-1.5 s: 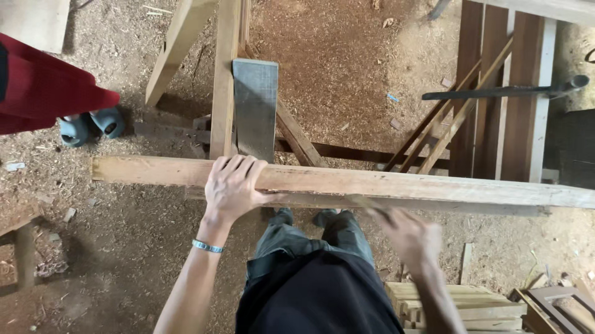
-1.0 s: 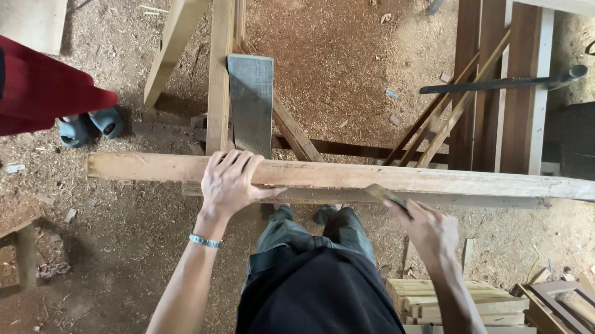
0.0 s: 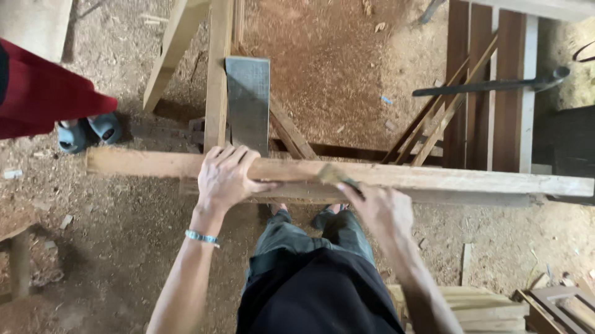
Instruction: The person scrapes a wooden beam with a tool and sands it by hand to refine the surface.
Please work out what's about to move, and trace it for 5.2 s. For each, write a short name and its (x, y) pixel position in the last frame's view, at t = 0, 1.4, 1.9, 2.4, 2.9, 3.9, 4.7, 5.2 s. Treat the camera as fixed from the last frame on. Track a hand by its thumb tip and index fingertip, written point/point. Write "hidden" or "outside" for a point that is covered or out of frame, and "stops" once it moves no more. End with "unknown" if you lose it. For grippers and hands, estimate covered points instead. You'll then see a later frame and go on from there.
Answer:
long pale wooden beam: (339, 173) (336, 154) (346, 177) (340, 178) (345, 175) (342, 174) (357, 176) (377, 171)
metal scraper with dark handle: (342, 180) (410, 192) (394, 196) (391, 205) (396, 193) (424, 191) (357, 178) (353, 187)
left hand: (282, 191)/(255, 160) (287, 163)/(246, 149) (286, 197)/(252, 165) (286, 192)/(251, 166) (287, 189)/(254, 163) (286, 190)/(255, 163) (349, 213)/(337, 181) (353, 212)/(349, 188)
right hand: (346, 190)/(365, 193) (411, 211)/(421, 204) (394, 214)/(403, 204) (401, 217)/(408, 215) (400, 207)/(409, 198) (420, 200)/(421, 195) (358, 194)/(352, 190) (385, 140)/(384, 138)

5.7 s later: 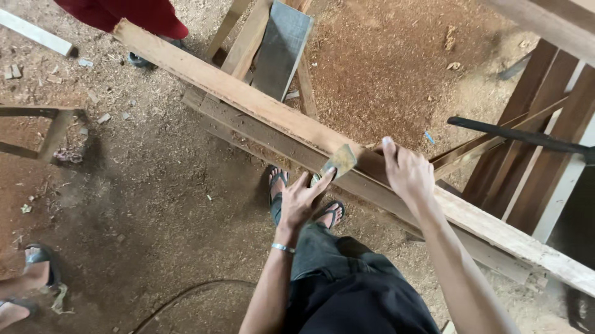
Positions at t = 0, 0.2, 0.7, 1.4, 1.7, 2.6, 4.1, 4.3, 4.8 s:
metal scraper with dark handle: (333, 169) (344, 171) (336, 159) (333, 173) (305, 167) (268, 142) (292, 128) (239, 123) (296, 142)
left hand: (328, 188)/(335, 169) (333, 187)/(339, 174) (330, 184)/(336, 166) (329, 194)/(326, 171) (310, 187)/(298, 164) (274, 151)/(282, 155) (278, 136)/(282, 150) (275, 141)/(280, 163) (287, 143)/(286, 157)
right hand: (387, 138)/(395, 165) (386, 140)/(385, 157) (389, 139)/(395, 160) (391, 139)/(386, 149) stops

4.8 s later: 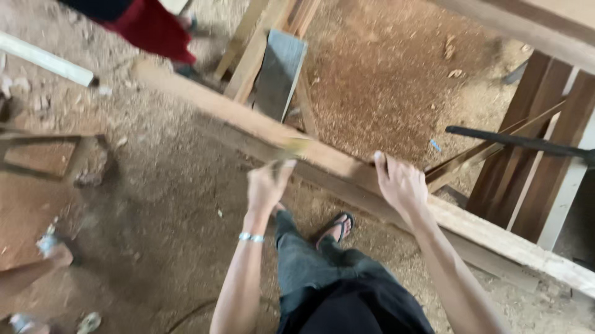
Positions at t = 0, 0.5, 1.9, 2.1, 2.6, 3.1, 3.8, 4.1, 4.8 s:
long pale wooden beam: (374, 178) (370, 177) (366, 177) (366, 175) (365, 176) (358, 182) (358, 182) (358, 182) (342, 172)
metal scraper with dark handle: (288, 155) (298, 154) (311, 172) (327, 192) (315, 191) (326, 193) (365, 194) (335, 203) (301, 174)
left hand: (279, 157)/(279, 170) (286, 158)/(285, 178) (313, 193)/(310, 195) (317, 197)/(307, 201) (327, 204)/(328, 209) (348, 215)/(344, 201) (284, 148)/(286, 120) (247, 140)/(255, 96) (215, 125)/(215, 92)
right hand: (375, 151)/(379, 159) (376, 151)/(379, 158) (375, 155)/(370, 160) (374, 155)/(366, 161) (374, 154)/(373, 158) (342, 240)/(357, 196) (353, 218)/(352, 214) (323, 221)/(338, 223) (314, 194)/(318, 212)

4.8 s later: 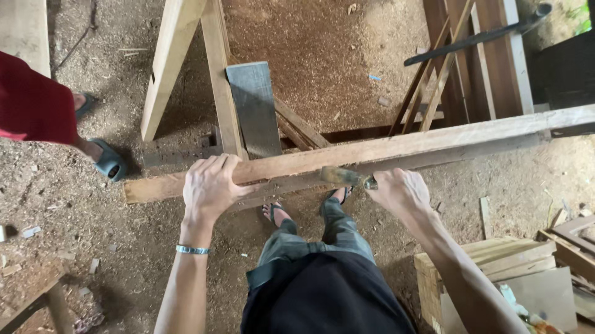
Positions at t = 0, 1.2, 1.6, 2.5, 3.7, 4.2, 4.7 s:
long pale wooden beam: (358, 153) (349, 158) (351, 154) (347, 155) (348, 152) (348, 146) (346, 146)
metal scraper with dark handle: (351, 178) (392, 177) (428, 175) (384, 163) (403, 172) (375, 169) (416, 172)
left hand: (261, 190)/(237, 162) (259, 190)/(235, 160) (260, 188)/(234, 160) (260, 190)/(232, 162) (262, 189)/(229, 165) (261, 180)/(229, 154) (262, 179)/(229, 152)
right hand: (378, 186)/(391, 197) (414, 188)/(421, 187) (429, 185)/(438, 200) (399, 176)/(408, 183) (387, 190)/(383, 193) (380, 195)/(371, 198) (403, 197)/(386, 193)

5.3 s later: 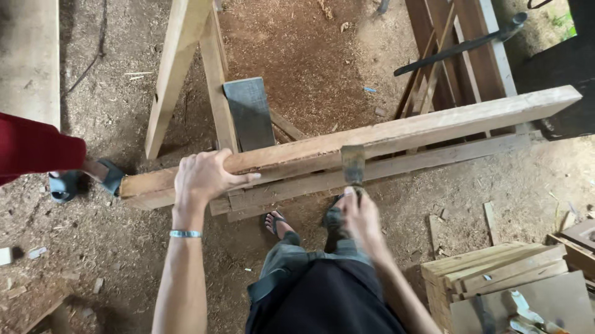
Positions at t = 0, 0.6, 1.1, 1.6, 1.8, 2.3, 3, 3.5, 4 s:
metal scraper with dark handle: (353, 172) (411, 162) (345, 183) (381, 175) (415, 160) (370, 185) (368, 181) (392, 185) (373, 186)
right hand: (360, 195)/(352, 201) (371, 188)/(362, 193) (358, 195)/(345, 204) (377, 194)/(371, 204) (405, 188)/(392, 195) (376, 209)/(355, 212) (369, 209)/(355, 213) (383, 206)/(369, 211) (366, 208)/(355, 215)

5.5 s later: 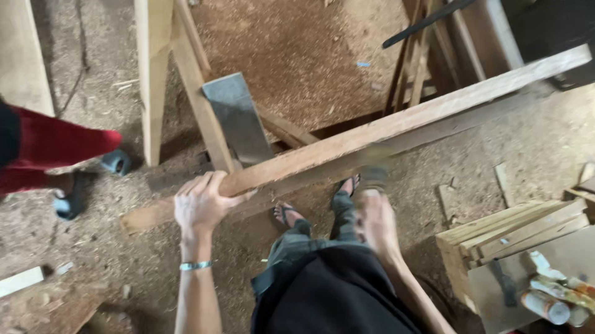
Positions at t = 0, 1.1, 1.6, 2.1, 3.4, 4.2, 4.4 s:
long pale wooden beam: (353, 141) (350, 151) (349, 154) (347, 151) (349, 154) stops
metal scraper with dark handle: (374, 174) (384, 180) (313, 216) (326, 186) (342, 185) (331, 189) (323, 196)
right hand: (364, 204)/(352, 213) (370, 202)/(360, 210) (330, 225)/(330, 229) (324, 217)/(323, 226) (337, 206)/(336, 205) (334, 208)/(337, 203) (333, 213)/(335, 202)

